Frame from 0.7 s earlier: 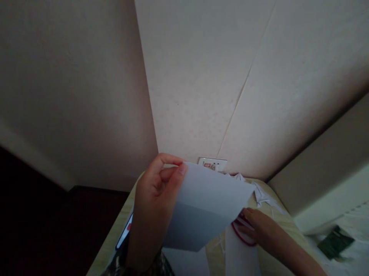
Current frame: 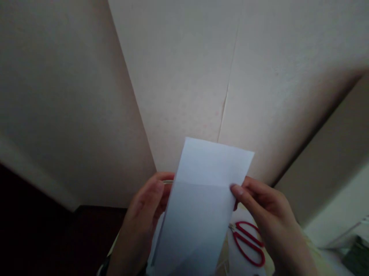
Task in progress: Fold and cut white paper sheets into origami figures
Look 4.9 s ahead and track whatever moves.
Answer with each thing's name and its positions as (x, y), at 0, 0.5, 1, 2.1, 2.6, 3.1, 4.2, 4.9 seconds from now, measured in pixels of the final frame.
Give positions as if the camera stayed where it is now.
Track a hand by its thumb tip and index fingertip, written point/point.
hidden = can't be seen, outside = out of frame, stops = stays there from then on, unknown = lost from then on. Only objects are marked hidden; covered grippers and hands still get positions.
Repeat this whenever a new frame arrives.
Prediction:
creased white paper sheet: (201, 205) (213, 206) (210, 200) (218, 210) (224, 208) (168, 157) (205, 187) (219, 244)
left hand: (168, 178)/(177, 182) (189, 189)/(196, 191) (192, 191)/(198, 191) (179, 191)/(196, 169) (209, 257)/(206, 190) (158, 185)/(161, 190) (157, 183)/(156, 173) (165, 193)/(165, 194)
right hand: (226, 186)/(229, 207) (236, 182)/(236, 202) (206, 219)/(205, 174) (245, 186)/(234, 193) (261, 180)/(257, 190) (282, 178)/(245, 156) (263, 192)/(264, 161) (272, 191)/(274, 199)

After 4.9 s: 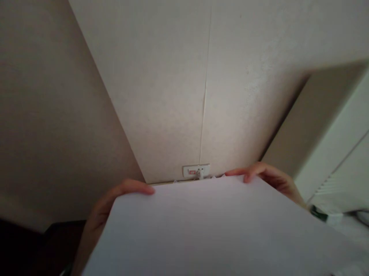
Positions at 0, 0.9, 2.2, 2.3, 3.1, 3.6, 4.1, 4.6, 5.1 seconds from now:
creased white paper sheet: (202, 234) (198, 234) (208, 233) (213, 232) (231, 216) (218, 212) (203, 229) (206, 224) (205, 185)
left hand: (147, 194)/(147, 195) (190, 211)/(192, 224) (199, 209)/(203, 223) (198, 209)/(200, 224) (177, 210)/(179, 219) (190, 223)/(193, 202) (195, 209)/(196, 233) (192, 210)/(192, 227) (198, 204)/(206, 184)
right hand: (246, 178)/(249, 185) (220, 198)/(209, 198) (224, 190)/(228, 202) (232, 187)/(233, 198) (280, 168)/(284, 174) (249, 176)/(251, 187) (216, 192)/(211, 208) (225, 190)/(223, 193) (206, 193)/(201, 202)

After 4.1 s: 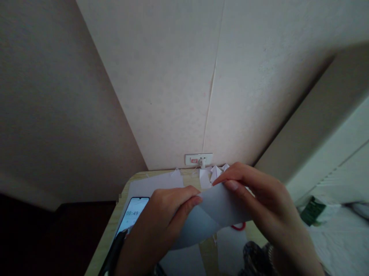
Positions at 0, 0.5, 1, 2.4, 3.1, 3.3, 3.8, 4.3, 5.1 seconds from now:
creased white paper sheet: (208, 213) (210, 209) (210, 172) (190, 209) (206, 218) (204, 220) (207, 212) (201, 209) (200, 209)
left hand: (199, 195)/(199, 217) (196, 196)/(196, 211) (202, 190)/(210, 171) (179, 179)/(183, 172) (180, 182)/(179, 159) (184, 183)/(188, 183) (185, 185)/(190, 190) (196, 188)/(201, 196) (198, 187)/(203, 191)
right hand: (223, 179)/(217, 193) (232, 177)/(230, 179) (212, 179)/(205, 188) (219, 180)/(227, 204) (214, 181)/(223, 204) (208, 188)/(217, 207) (210, 183)/(215, 202) (203, 185)/(204, 196) (201, 190)/(206, 201)

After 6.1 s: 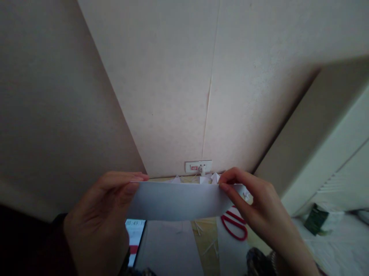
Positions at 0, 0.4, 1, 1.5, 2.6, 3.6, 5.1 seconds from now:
creased white paper sheet: (182, 201) (196, 192) (199, 198) (202, 199) (223, 192) (206, 208) (192, 178)
left hand: (135, 181)/(142, 185) (165, 180)/(168, 162) (177, 187)/(183, 193) (181, 190)/(188, 196) (176, 186)/(182, 192) (189, 198)/(192, 206) (175, 183)/(163, 157)
right hand: (222, 183)/(221, 192) (227, 178)/(224, 186) (227, 180)/(224, 187) (226, 184)/(226, 193) (271, 169)/(275, 172) (224, 183)/(224, 192) (214, 191)/(216, 211)

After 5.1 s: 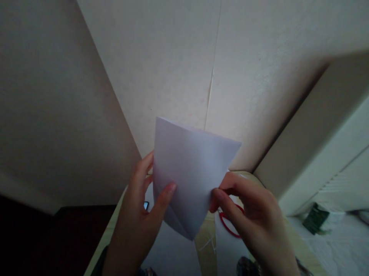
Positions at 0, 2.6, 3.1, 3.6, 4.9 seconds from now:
creased white paper sheet: (190, 175) (196, 201) (183, 190) (181, 180) (196, 217)
left hand: (172, 180)/(161, 153) (127, 185)/(158, 194) (170, 184)/(175, 182) (177, 189)/(180, 183) (180, 184)/(185, 193)
right hand: (213, 189)/(214, 209) (259, 161)/(258, 179) (204, 203)/(198, 211) (176, 230)/(170, 223) (214, 187)/(213, 191)

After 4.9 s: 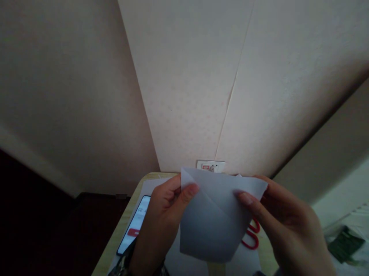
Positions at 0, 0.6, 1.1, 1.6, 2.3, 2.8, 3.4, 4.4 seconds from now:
creased white paper sheet: (214, 215) (211, 222) (207, 225) (205, 217) (202, 222) (201, 215) (199, 216) (208, 202)
left hand: (200, 181)/(203, 191) (193, 187)/(201, 196) (188, 184)/(196, 197) (187, 179)/(190, 185) (178, 173)/(176, 204) (173, 171)/(170, 202) (171, 170)/(173, 198) (200, 187)/(204, 197)
right hand: (234, 187)/(233, 192) (242, 188)/(253, 200) (241, 186)/(254, 205) (244, 182)/(245, 200) (240, 180)/(242, 201) (239, 179)/(237, 198) (221, 181)/(229, 196) (206, 193)/(205, 199)

